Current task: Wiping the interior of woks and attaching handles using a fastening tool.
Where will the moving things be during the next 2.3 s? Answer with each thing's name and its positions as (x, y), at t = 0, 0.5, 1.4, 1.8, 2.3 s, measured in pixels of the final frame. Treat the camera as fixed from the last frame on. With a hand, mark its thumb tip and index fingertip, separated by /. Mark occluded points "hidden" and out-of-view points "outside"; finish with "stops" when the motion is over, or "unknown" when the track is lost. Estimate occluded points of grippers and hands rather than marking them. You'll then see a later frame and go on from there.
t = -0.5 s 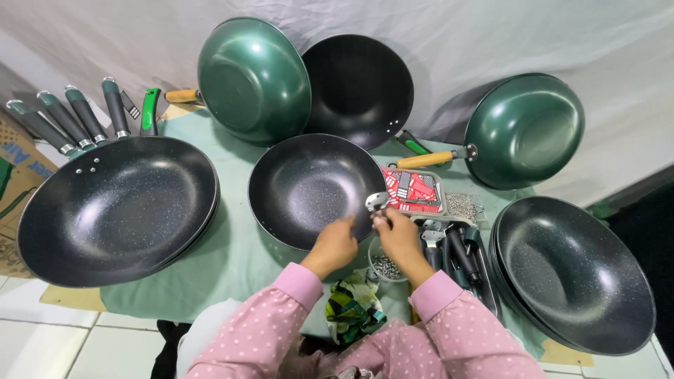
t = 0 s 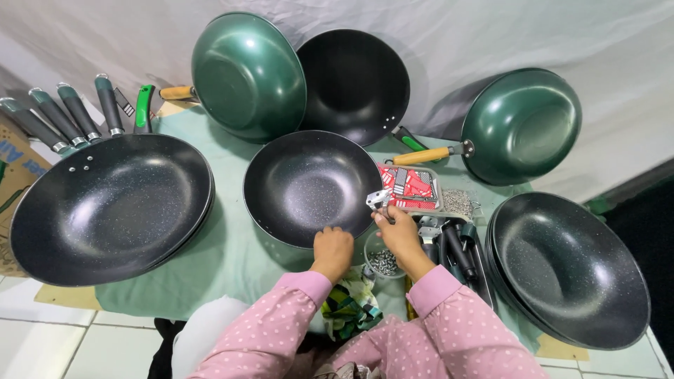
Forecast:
green wok without handle: (313, 188) (312, 190) (326, 183) (347, 151) (314, 175)
wok handle with metal bracket: (380, 204) (381, 204) (405, 190) (396, 190) (380, 194)
left hand: (342, 242)/(342, 242) (345, 240)/(344, 238) (357, 219)/(350, 226) (326, 186)/(334, 185) (279, 180)/(288, 176)
right hand: (376, 216)/(374, 213) (377, 213)/(373, 212) (398, 197)/(393, 195) (388, 202)/(384, 203) (374, 206)/(369, 204)

